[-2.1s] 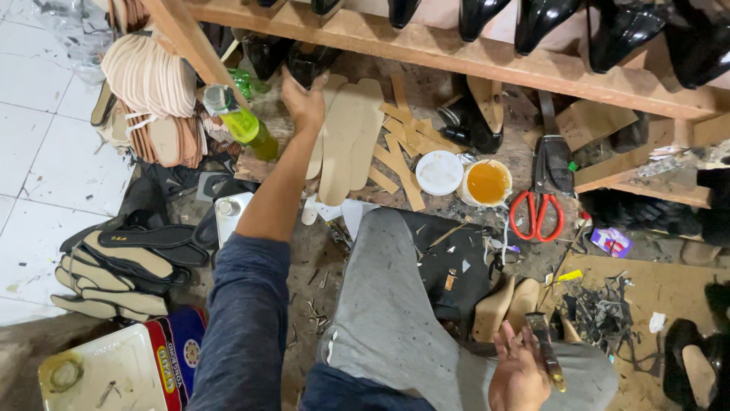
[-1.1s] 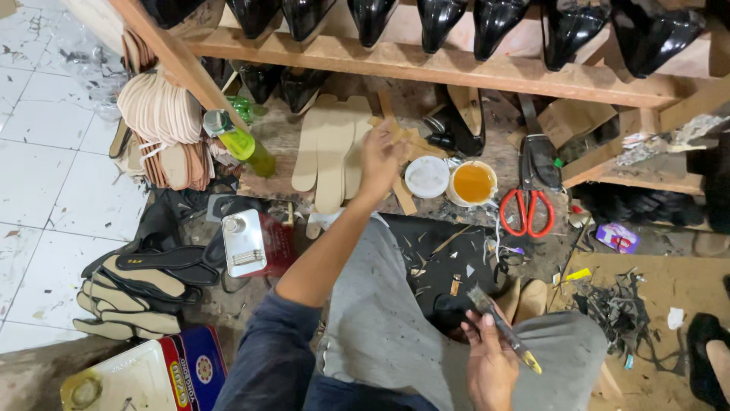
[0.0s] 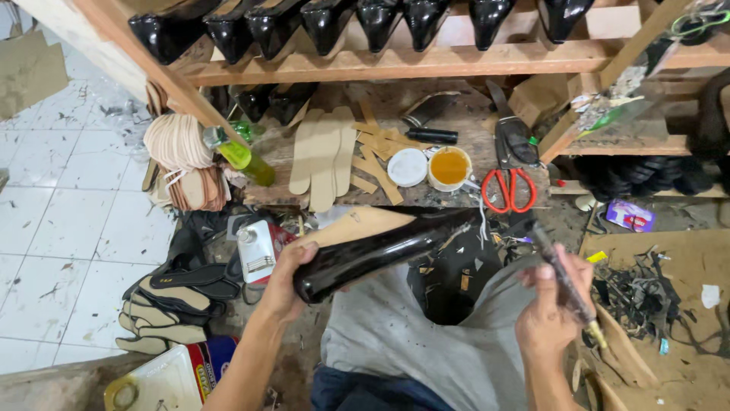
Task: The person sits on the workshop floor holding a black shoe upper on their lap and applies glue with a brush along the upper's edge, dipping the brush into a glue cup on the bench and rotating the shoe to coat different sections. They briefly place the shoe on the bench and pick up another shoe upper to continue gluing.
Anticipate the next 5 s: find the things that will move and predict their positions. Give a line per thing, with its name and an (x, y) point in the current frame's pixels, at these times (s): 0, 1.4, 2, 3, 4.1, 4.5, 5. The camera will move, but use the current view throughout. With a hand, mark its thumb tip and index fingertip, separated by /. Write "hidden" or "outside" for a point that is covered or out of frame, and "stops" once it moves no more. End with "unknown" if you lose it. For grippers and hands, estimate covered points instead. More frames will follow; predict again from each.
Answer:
glue brush with yellow-tipped handle: (568, 285) (647, 325) hidden hidden hidden (660, 351) (634, 316)
glossy black shoe upper on a last: (382, 249) (610, 213) (680, 274) (658, 269) (649, 268) (624, 244) (600, 247)
stack of beige soles: (323, 154) (319, 154) (317, 178) (299, 172) (301, 172) (293, 179) (293, 179)
left hand: (311, 250)/(340, 236) (333, 203)/(326, 174) (359, 150)/(347, 111) (331, 236)/(305, 205) (327, 199)/(300, 168) (375, 141)/(382, 127) (373, 151)/(370, 132)
right hand: (540, 268)/(556, 244) (642, 319)/(614, 284) (725, 367)/(708, 316) (682, 348)/(682, 322) (699, 356)/(675, 316) (657, 342)/(631, 311) (618, 334)/(599, 298)

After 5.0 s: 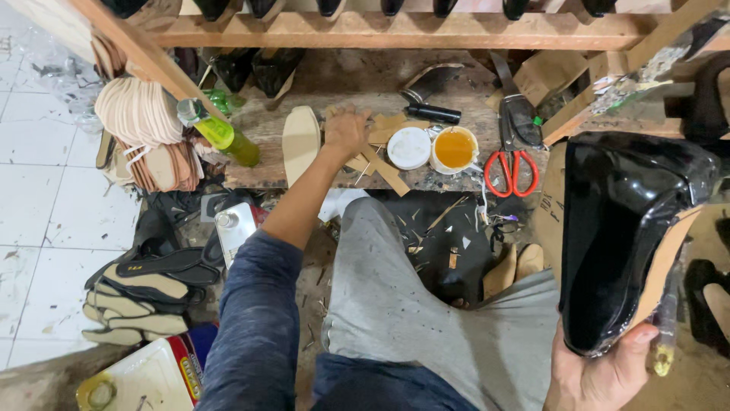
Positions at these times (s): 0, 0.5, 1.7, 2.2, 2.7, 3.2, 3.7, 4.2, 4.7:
glue brush with yellow-tipped handle: (668, 314) (516, 262) (476, 145) (542, 212) (518, 261) (511, 267) (505, 280) (484, 315) (469, 342)
glossy black shoe upper on a last: (625, 240) (422, 207) (351, 282) (388, 255) (413, 261) (412, 262) (412, 260) (402, 253) (395, 249)
left hand: (372, 128)/(370, 107) (377, 204)/(422, 168) (316, 275)/(352, 263) (349, 254)/(382, 247) (374, 264)/(404, 233) (376, 266)/(402, 232) (374, 265)/(402, 228) (364, 255)/(387, 237) (357, 258)/(383, 242)
right hand: (653, 332)/(628, 293) (509, 272)/(485, 213) (468, 163)/(484, 165) (477, 216)/(483, 204) (464, 235)/(472, 216) (464, 237)/(467, 221) (457, 248)/(459, 232) (443, 283)/(442, 263) (432, 317)/(431, 278)

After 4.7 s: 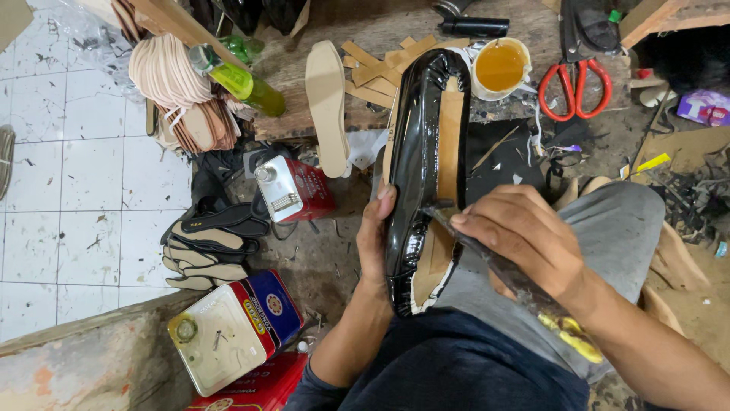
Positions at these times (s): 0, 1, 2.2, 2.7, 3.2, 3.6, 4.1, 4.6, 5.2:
glue brush with yellow-tipped handle: (511, 277) (585, 133) (559, 197) (583, 207) (540, 284) (542, 295) (520, 323) (529, 326) (514, 343)
glossy black shoe upper on a last: (427, 183) (409, 188) (433, 153) (438, 159) (435, 160) (438, 162) (438, 166) stops
left hand: (385, 195)/(414, 177) (373, 198)/(414, 176) (402, 206)/(392, 130) (406, 219)/(397, 136) (400, 207)/(398, 133) (403, 203)/(398, 133) (397, 191)/(409, 131) (403, 183)/(411, 133) (406, 182)/(412, 136)
right hand: (467, 252)/(465, 209) (512, 150)/(512, 135) (488, 191)/(498, 166) (490, 195)/(494, 173) (485, 246)/(472, 216) (479, 259)/(469, 220) (467, 275)/(457, 247) (471, 275)/(457, 249) (468, 292)/(452, 269)

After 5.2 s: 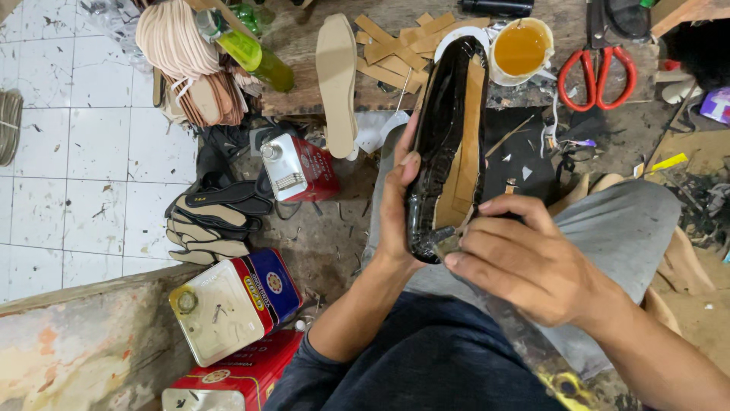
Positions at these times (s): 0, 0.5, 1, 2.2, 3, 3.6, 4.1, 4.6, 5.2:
glue brush with yellow-tipped handle: (511, 325) (501, 289) (630, 64) (556, 32) (571, 234) (567, 276) (564, 281) (571, 294) (566, 290)
glossy black shoe upper on a last: (448, 151) (451, 150) (549, 214) (411, 177) (464, 146) (461, 149) (468, 150) stops
left hand: (412, 159)/(421, 113) (409, 157)/(430, 110) (501, 327)/(495, 166) (450, 223)/(381, 162) (493, 201)/(428, 153) (490, 203)/(429, 148) (493, 204)/(435, 148) (495, 210)/(438, 146) (493, 213)/(439, 141)
right hand: (468, 273)/(454, 249) (472, 267)/(461, 240) (658, 83)/(622, 86) (542, 65)/(560, 59) (502, 204)/(513, 182) (493, 227)/(489, 207) (473, 228)/(476, 199) (497, 244)/(491, 210) (494, 230)/(486, 208)

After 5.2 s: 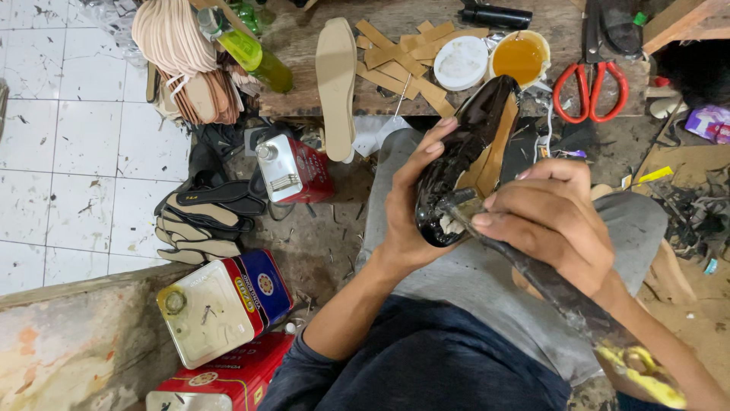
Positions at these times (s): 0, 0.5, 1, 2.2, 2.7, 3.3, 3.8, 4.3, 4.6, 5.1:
glue brush with yellow-tipped handle: (561, 297) (559, 295) (552, 299) (512, 311) (506, 311) (500, 308) (502, 307) (556, 151) (582, 156) (670, 48)
glossy black shoe upper on a last: (467, 162) (468, 174) (470, 184) (465, 195) (454, 196) (450, 195) (450, 198) (469, 222) (473, 222) (411, 219)
left hand: (491, 219)/(440, 147) (490, 232)/(444, 149) (486, 239)/(445, 152) (485, 248)/(447, 153) (480, 257)/(456, 158) (471, 254)/(459, 168) (467, 260)/(460, 170) (480, 273)/(466, 179) (476, 273)/(466, 182) (332, 186)/(396, 145)
right hand: (491, 237)/(485, 215) (492, 248)/(482, 213) (478, 241)/(470, 222) (476, 256)/(461, 237) (474, 251)/(461, 234) (472, 242)/(459, 232) (470, 247)/(456, 228) (485, 209)/(482, 185) (499, 185)/(503, 161) (598, 85)/(600, 62)

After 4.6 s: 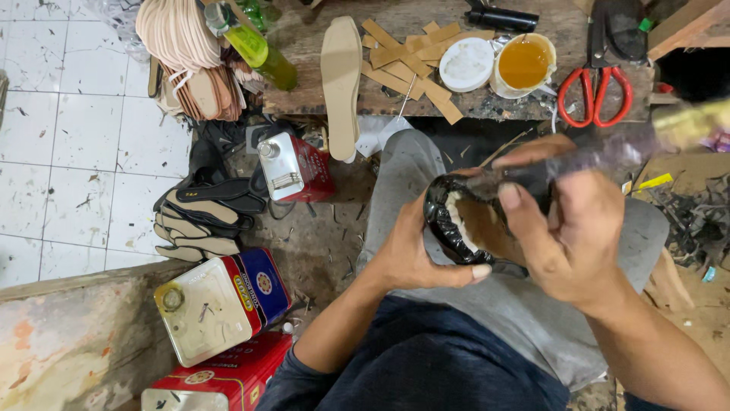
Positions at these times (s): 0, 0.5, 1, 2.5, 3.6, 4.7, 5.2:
glue brush with yellow-tipped handle: (593, 158) (681, 52) (540, 46) (619, 191) (542, 257) (530, 277) (498, 286)
glossy black shoe upper on a last: (479, 223) (416, 218) (393, 260) (458, 226) (454, 228) (445, 233) (442, 233)
left hand: (481, 274)/(472, 182) (339, 183)/(402, 144) (346, 207)/(407, 195) (427, 219)/(433, 161) (409, 215)/(428, 154) (401, 187)/(426, 144) (398, 183)/(428, 144)
right hand: (508, 185)/(512, 161) (608, 88)/(610, 65) (532, 71)/(551, 76) (516, 175)/(528, 153) (491, 199)/(488, 179) (476, 230)/(466, 208) (471, 241)/(455, 224)

